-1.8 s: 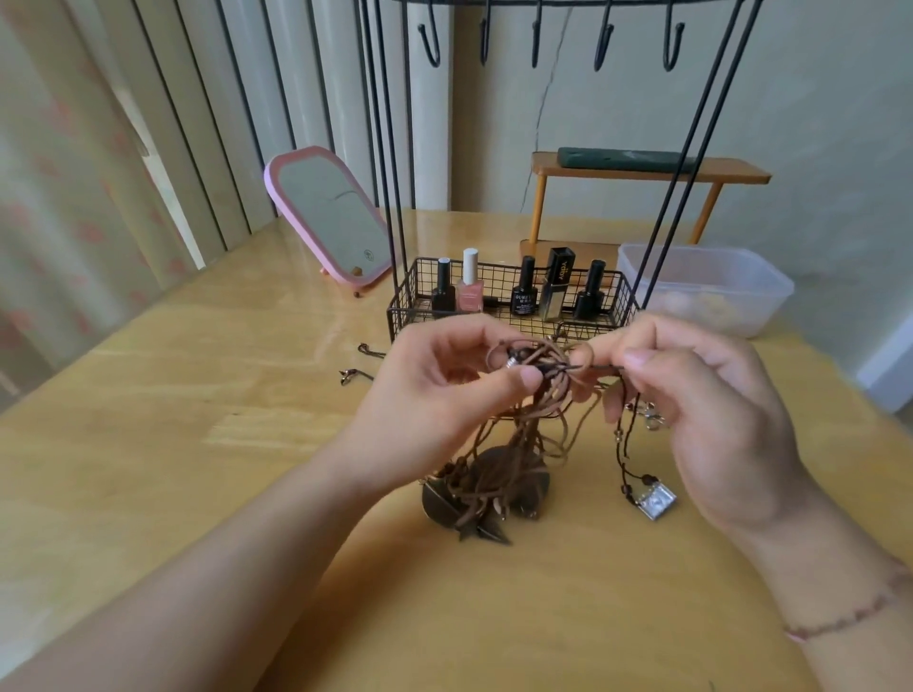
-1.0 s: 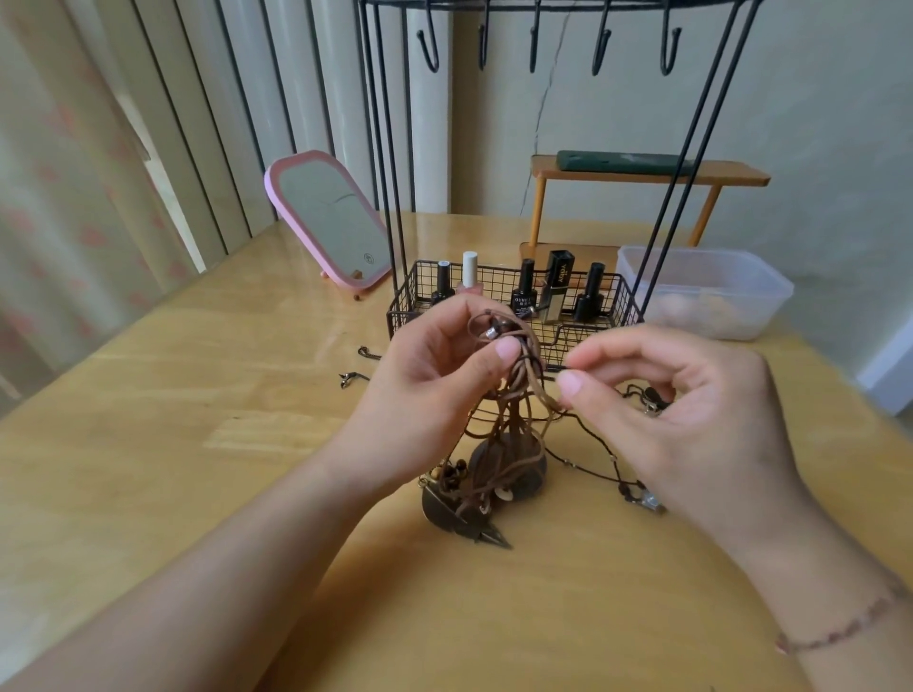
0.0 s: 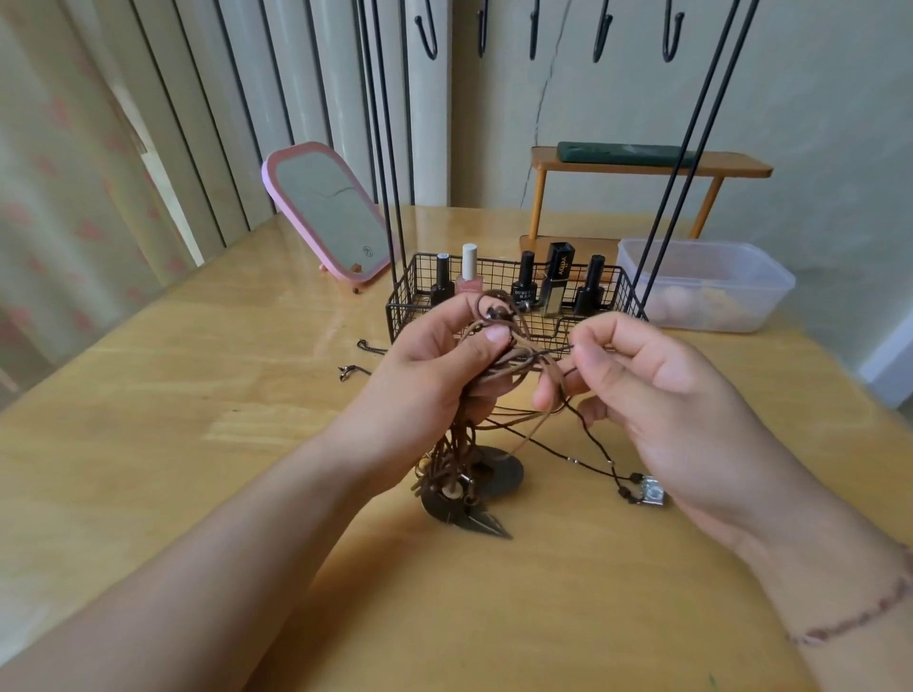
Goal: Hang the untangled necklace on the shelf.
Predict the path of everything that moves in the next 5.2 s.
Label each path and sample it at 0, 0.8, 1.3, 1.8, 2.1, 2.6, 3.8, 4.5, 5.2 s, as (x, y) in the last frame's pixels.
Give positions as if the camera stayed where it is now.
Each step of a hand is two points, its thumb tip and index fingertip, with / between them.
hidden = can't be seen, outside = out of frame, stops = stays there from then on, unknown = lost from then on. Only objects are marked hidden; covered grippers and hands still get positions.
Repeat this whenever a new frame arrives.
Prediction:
tangled bunch of cord necklaces with pendants: (482, 428) (483, 427) (470, 416) (463, 422) (471, 428) (476, 424) (456, 430) (441, 407) (454, 394)
left hand: (507, 334)/(515, 344) (505, 340)/(510, 349) (495, 336)/(495, 347) (477, 334)/(486, 342) (502, 344)/(510, 347) (504, 352)/(512, 356) (454, 298)/(483, 370) (403, 245)/(468, 297) (406, 248)/(482, 282)
right hand: (571, 338)/(553, 365) (622, 327)/(619, 290) (648, 370)/(609, 353) (620, 390)/(601, 384) (565, 404)/(543, 349) (665, 293)/(698, 264) (817, 260)/(765, 330) (508, 607)/(482, 555) (489, 425)/(510, 416)

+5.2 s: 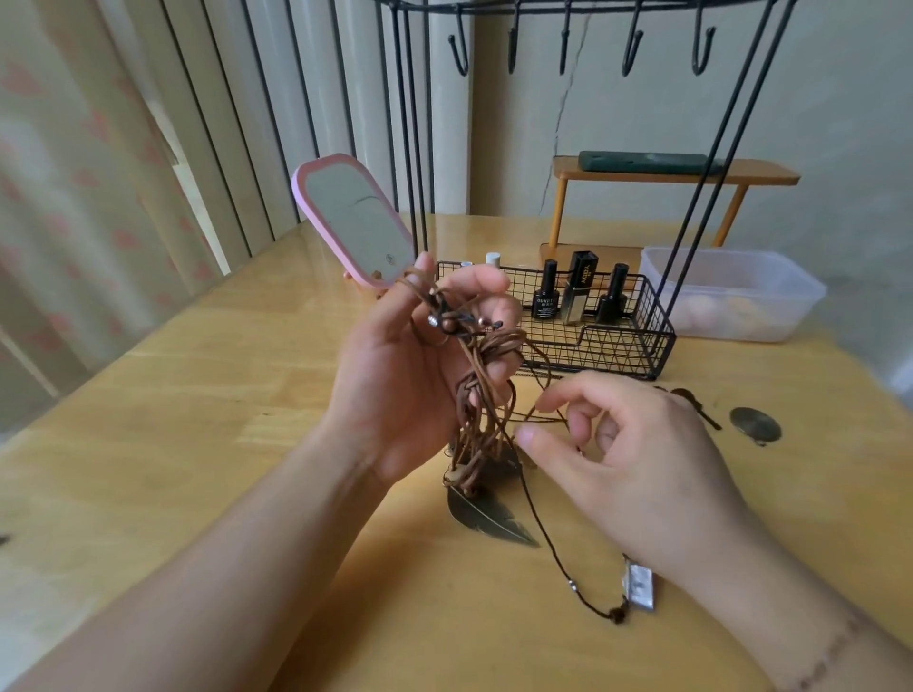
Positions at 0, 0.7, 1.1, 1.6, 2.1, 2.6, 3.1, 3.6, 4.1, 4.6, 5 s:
tangled bunch of cord necklaces with pendants: (485, 402) (467, 427) (458, 420) (464, 407) (504, 384) (621, 362) (651, 350) (732, 312) (683, 368) (642, 516) (620, 540)
left hand: (440, 260)/(515, 293) (428, 259)/(523, 303) (391, 240)/(496, 269) (374, 240)/(477, 241) (348, 248)/(441, 251) (471, 387)/(506, 348) (657, 487)/(579, 360) (562, 451)/(598, 465) (370, 292)/(398, 281) (349, 355)/(352, 371) (372, 457)/(355, 462)
right hand: (520, 433)/(539, 425) (591, 374)/(579, 383) (522, 531)/(482, 427) (405, 521)/(461, 410) (490, 426)/(480, 376) (631, 348)/(598, 341) (656, 324)/(634, 292) (764, 285)/(779, 246) (712, 391)/(695, 400) (692, 588)/(656, 511) (548, 480)/(544, 473)

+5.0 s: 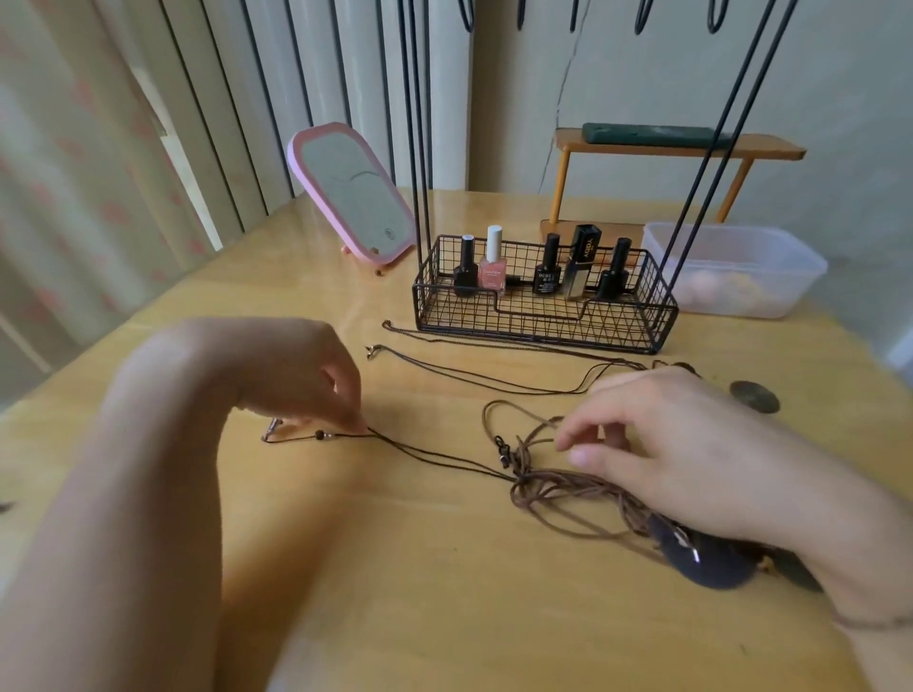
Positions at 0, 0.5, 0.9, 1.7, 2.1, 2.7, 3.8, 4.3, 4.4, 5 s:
tangled bunch of cord necklaces with pendants: (621, 507) (623, 504) (638, 497) (641, 492) (643, 492) (628, 479) (619, 478) (624, 459) (627, 459) (629, 472)
left hand: (375, 427)/(358, 432) (507, 500)/(504, 460) (540, 444)/(541, 462) (543, 432)/(554, 428) (570, 417)/(566, 433) (548, 395)/(539, 416) (550, 396)/(549, 410) (546, 367)/(554, 411) (543, 377)/(547, 410) (586, 406)/(569, 421)
right hand: (552, 448)/(547, 441) (546, 404)/(541, 418) (574, 388)/(559, 394) (574, 411)/(541, 391) (570, 401)/(553, 380) (624, 311)/(626, 323) (622, 316)/(609, 320) (718, 252)/(703, 265) (733, 246)/(720, 257) (636, 322)/(620, 310)

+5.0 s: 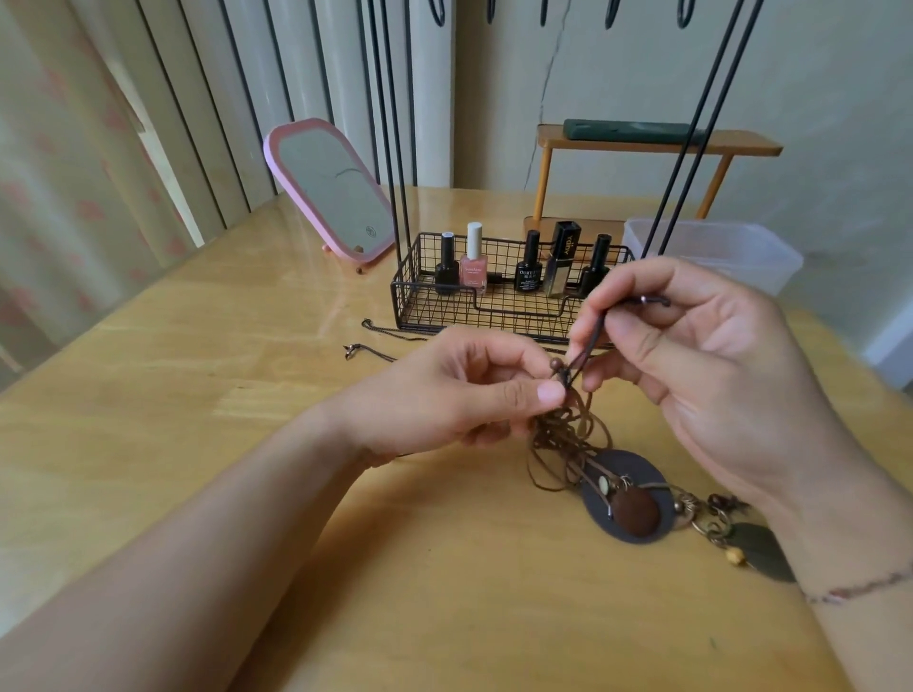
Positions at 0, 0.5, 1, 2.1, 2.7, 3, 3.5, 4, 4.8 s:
tangled bunch of cord necklaces with pendants: (599, 468) (586, 459) (584, 449) (584, 455) (579, 452) (577, 465) (573, 458) (574, 455) (566, 450)
left hand: (558, 402)/(542, 418) (536, 357)/(536, 382) (513, 330)/(521, 347) (540, 357)/(537, 387) (516, 334)/(520, 343) (530, 375)/(527, 368) (539, 358)/(536, 382) (530, 335)/(528, 367) (531, 336)/(529, 343)
right hand: (605, 318)/(588, 305) (626, 340)/(610, 336) (651, 338)/(633, 340) (572, 360)/(559, 365) (567, 341)/(565, 403) (542, 355)/(548, 411) (563, 337)/(544, 367) (570, 370)/(576, 376) (553, 361)/(553, 334)

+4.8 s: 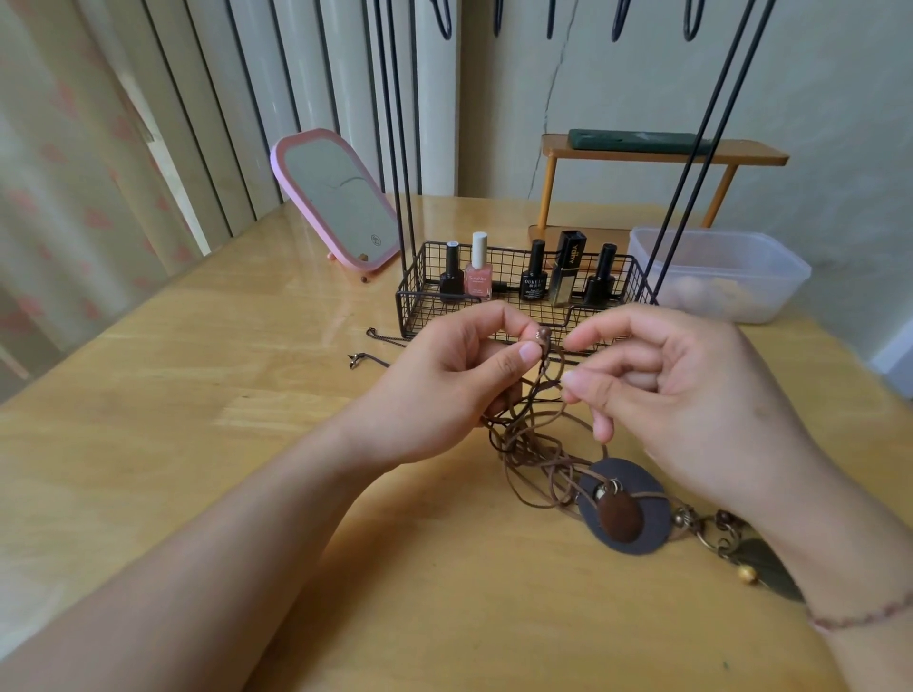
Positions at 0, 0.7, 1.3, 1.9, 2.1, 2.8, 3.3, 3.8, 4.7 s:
tangled bunch of cord necklaces with pendants: (573, 464) (573, 463) (566, 462) (558, 465) (555, 468) (575, 464) (576, 472) (577, 475) (586, 472)
left hand: (537, 347)/(536, 354) (520, 334)/(519, 347) (533, 347)/(534, 362) (527, 344)/(522, 373) (532, 347)/(532, 378) (546, 359)/(537, 381) (550, 396)/(558, 405) (537, 363)/(553, 399) (534, 400)/(539, 413)
right hand: (560, 373)/(560, 346) (617, 361)/(609, 348) (538, 356)/(547, 361) (575, 365)/(551, 372) (546, 381)/(535, 383) (623, 311)/(604, 348) (583, 349)/(570, 356) (564, 351)/(558, 372) (630, 343)/(622, 342)

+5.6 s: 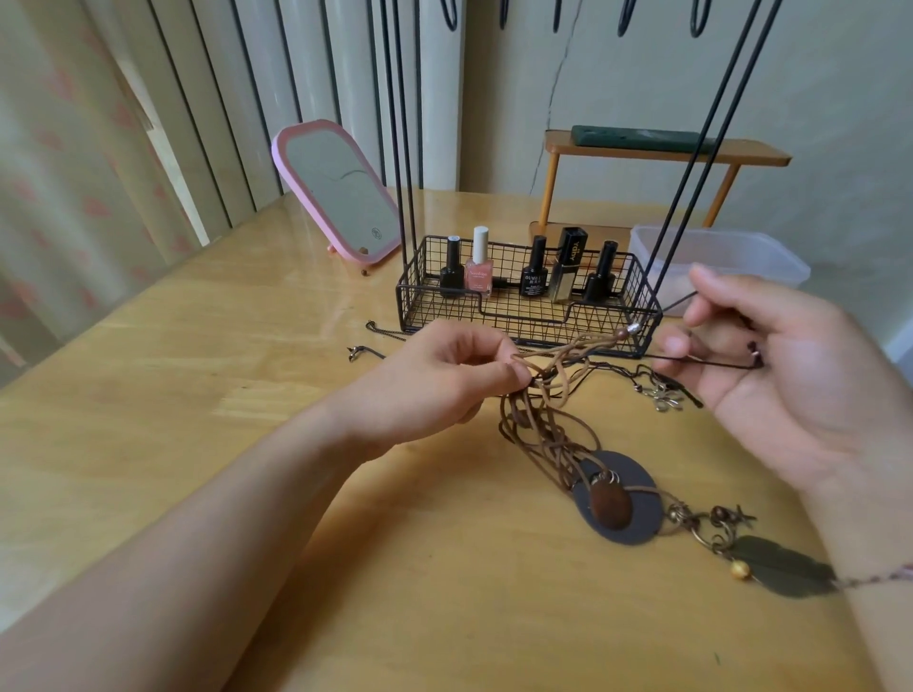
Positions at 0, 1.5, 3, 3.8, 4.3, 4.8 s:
tangled bunch of cord necklaces with pendants: (585, 454) (585, 453) (579, 446) (572, 438) (574, 439) (558, 438)
left hand: (524, 372)/(514, 398) (550, 410)/(563, 391) (533, 377)/(541, 383) (518, 367)/(541, 374) (540, 382)/(531, 398) (487, 364)/(527, 367)
right hand: (694, 269)/(697, 312) (685, 290)/(655, 300) (582, 345)/(583, 256) (595, 381)/(589, 254) (602, 399)/(596, 243) (684, 270)/(719, 314)

